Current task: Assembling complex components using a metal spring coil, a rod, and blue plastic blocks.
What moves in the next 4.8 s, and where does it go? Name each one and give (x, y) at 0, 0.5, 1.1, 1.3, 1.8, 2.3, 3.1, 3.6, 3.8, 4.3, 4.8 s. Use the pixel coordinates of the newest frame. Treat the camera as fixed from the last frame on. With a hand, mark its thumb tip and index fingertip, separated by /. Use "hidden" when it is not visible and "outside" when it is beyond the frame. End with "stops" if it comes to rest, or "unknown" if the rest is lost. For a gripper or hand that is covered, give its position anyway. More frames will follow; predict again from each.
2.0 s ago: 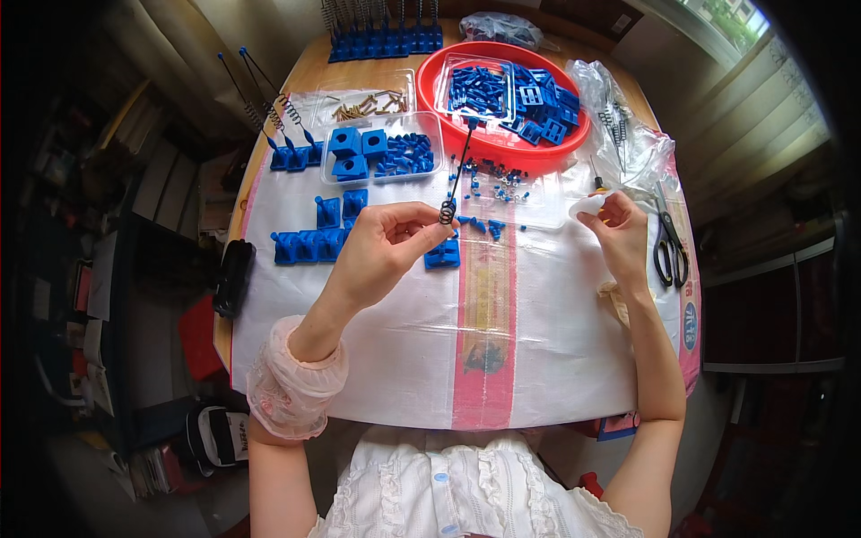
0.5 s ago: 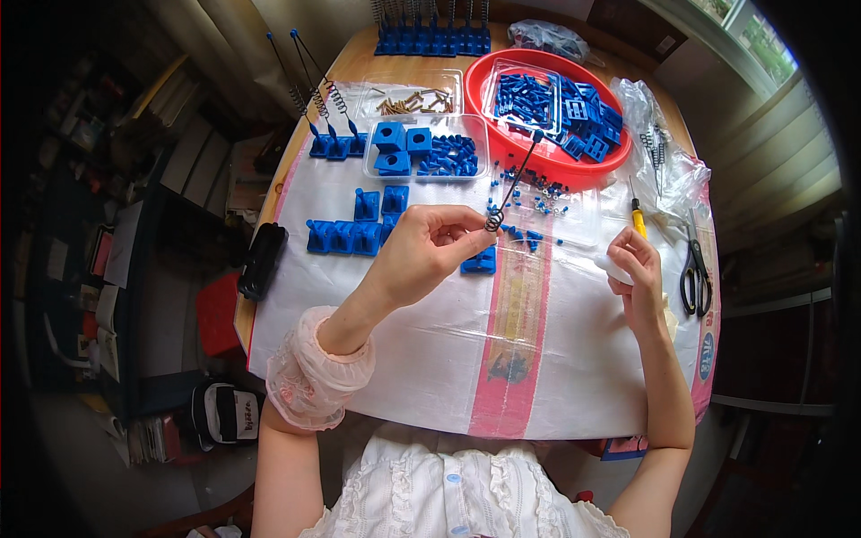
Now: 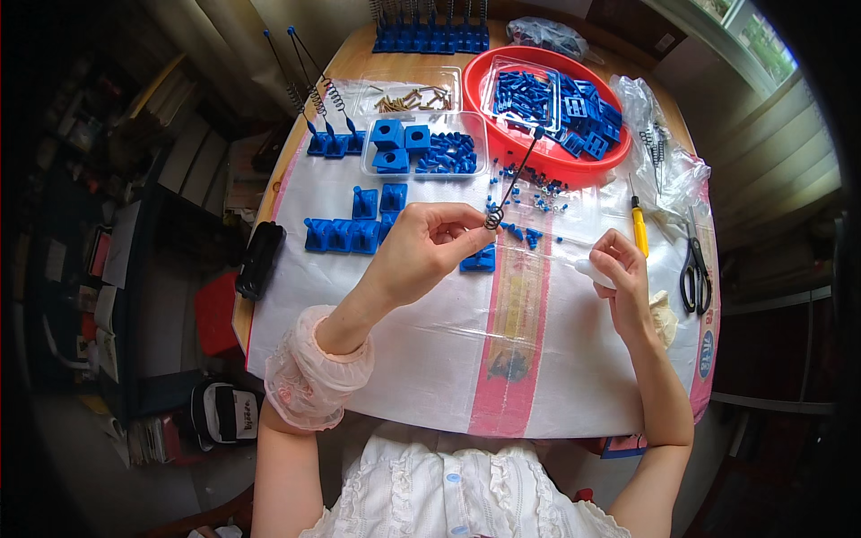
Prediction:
small white glue bottle: (597, 272) (595, 269) (592, 268) (592, 268) (591, 269) (591, 269) (649, 210) (618, 215) stops
right hand: (593, 253)/(599, 259) (592, 249)/(598, 256) (587, 251)/(593, 258) (588, 250)/(594, 257) (587, 249)/(595, 257) (587, 249)/(595, 257) (642, 219)/(647, 194) (613, 224)/(618, 206) (611, 225)/(618, 204) (530, 260)/(540, 249) (491, 245)/(492, 238)

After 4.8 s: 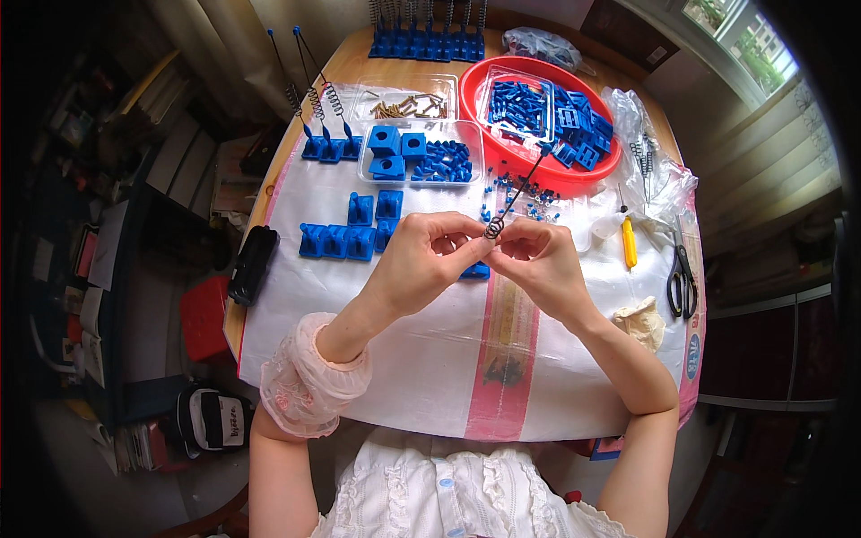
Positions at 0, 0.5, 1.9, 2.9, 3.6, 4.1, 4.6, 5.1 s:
black spring coil rod with blue tip: (504, 215) (509, 217) (523, 224) (535, 225) (536, 225) (537, 225) stops
left hand: (483, 245)/(489, 240) (489, 246)/(490, 240) (467, 278)/(464, 253) stops
right hand: (487, 253)/(487, 246) (487, 254)/(489, 249) (494, 259)/(496, 251) (497, 261)/(497, 250) stops

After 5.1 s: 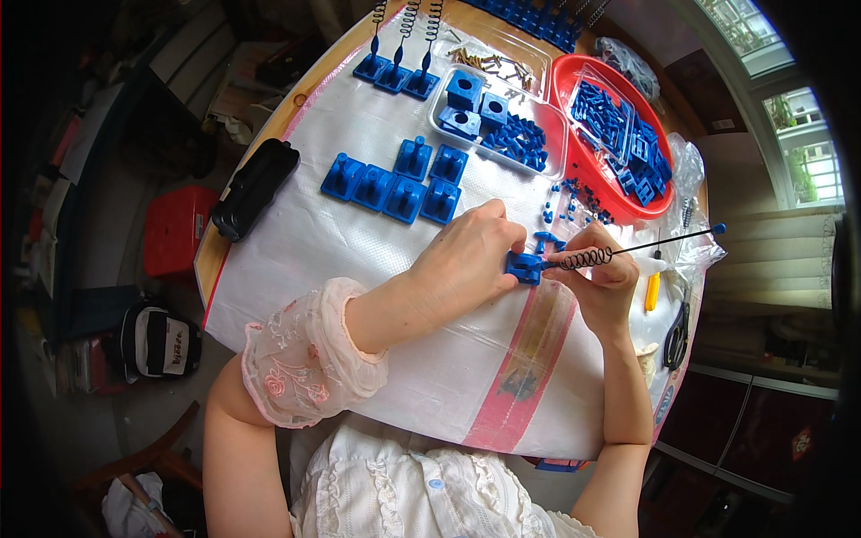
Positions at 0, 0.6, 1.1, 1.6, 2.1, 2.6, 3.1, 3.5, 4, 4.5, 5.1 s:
black spring coil rod with blue tip: (608, 254) (609, 256) (610, 257) (611, 258) (610, 257) (610, 258) (610, 257) (609, 257) (603, 252) (583, 233) (584, 201)
right hand: (544, 275)/(554, 258) (543, 277)/(550, 257) (544, 276)/(550, 258) (542, 278)/(549, 257) (544, 277)/(549, 257) (543, 276)/(549, 257) (542, 277)/(549, 257) (540, 279)/(549, 258) (557, 278)/(564, 257) (549, 269)/(561, 260) (568, 265)/(579, 231)

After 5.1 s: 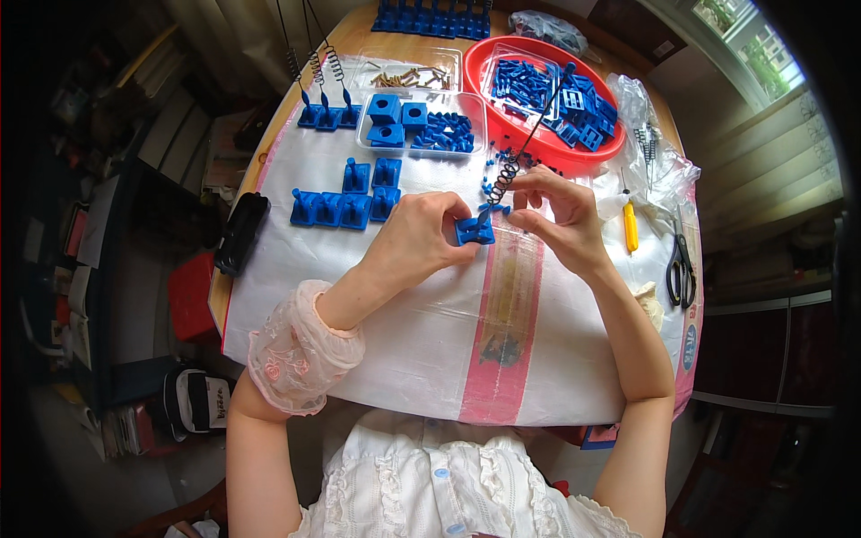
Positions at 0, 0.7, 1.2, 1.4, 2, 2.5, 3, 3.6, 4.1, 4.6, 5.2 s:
black spring coil rod with blue tip: (513, 161) (536, 122) (556, 114) (546, 108) (538, 106) (529, 95) (555, 99) (608, 161) (613, 177) (616, 187) (610, 184)
blue plastic base block with stem: (474, 230) (503, 223) (515, 225) (513, 216) (505, 202) (502, 201) (497, 210) (483, 225) (475, 223) stops
left hand: (472, 245)/(466, 221) (499, 244)/(497, 209) (506, 244)/(511, 204) (504, 238)/(507, 196) (499, 224)/(501, 182) (507, 202)/(523, 180) (502, 192)/(524, 188) (504, 220)/(513, 206) (501, 220)/(506, 207) (500, 225)/(506, 208) (501, 227)/(510, 206)
right hand: (506, 222)/(505, 187) (547, 187)/(540, 151) (567, 186)/(562, 151) (543, 220)/(543, 164) (519, 224)/(520, 190) (515, 224)/(515, 183) (536, 209)/(536, 186) (533, 217)/(534, 188) (529, 223)/(526, 199) stops

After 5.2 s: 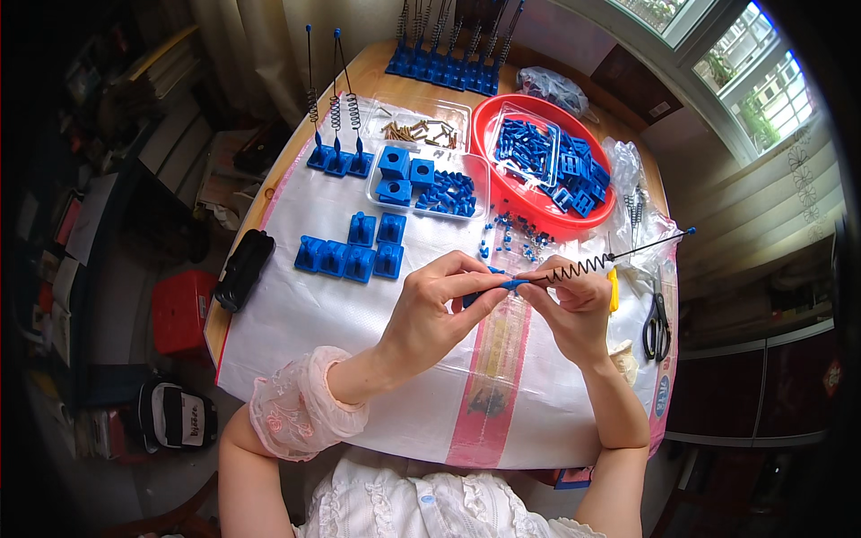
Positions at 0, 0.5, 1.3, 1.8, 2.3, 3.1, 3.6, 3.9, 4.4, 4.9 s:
black spring coil rod with blue tip: (600, 262) (597, 259) (576, 242) (557, 235) (552, 237) (551, 230) (573, 235) (571, 240) (581, 245) (585, 264)
blue plastic base block with stem: (475, 296) (473, 297) (480, 321) (478, 322) (479, 323) (477, 329) (477, 320) (476, 309) (469, 300) (462, 293)
left hand: (499, 297)/(509, 278) (499, 295)/(503, 280) (497, 300)/(506, 305) (492, 291)/(503, 310) (494, 295)/(501, 313) (489, 295)/(495, 322) (498, 302)/(499, 302) (499, 305)/(500, 301) (497, 296)/(499, 294) (492, 294)/(491, 292)
right hand: (520, 291)/(520, 275) (517, 291)/(517, 278) (516, 289)/(513, 286) (514, 283)/(510, 289) (512, 284)/(509, 287) (511, 286)/(507, 288) (512, 283)/(512, 284) (511, 286)/(511, 288) (512, 284)/(507, 277) (507, 287)/(502, 281)

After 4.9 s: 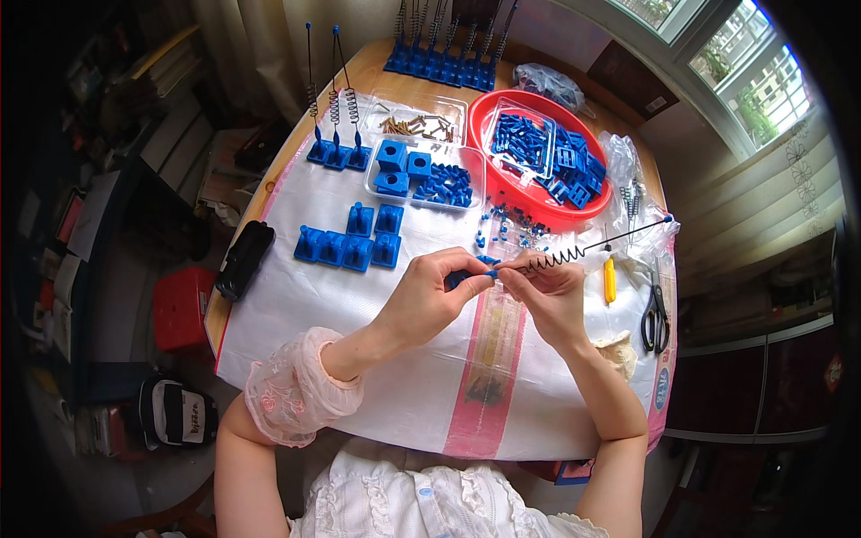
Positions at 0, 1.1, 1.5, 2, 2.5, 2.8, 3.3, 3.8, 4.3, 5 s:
black spring coil rod with blue tip: (580, 252) (577, 244) (580, 240) (584, 259) (585, 268) (587, 268) (587, 268) (587, 269) (585, 269) (583, 288)

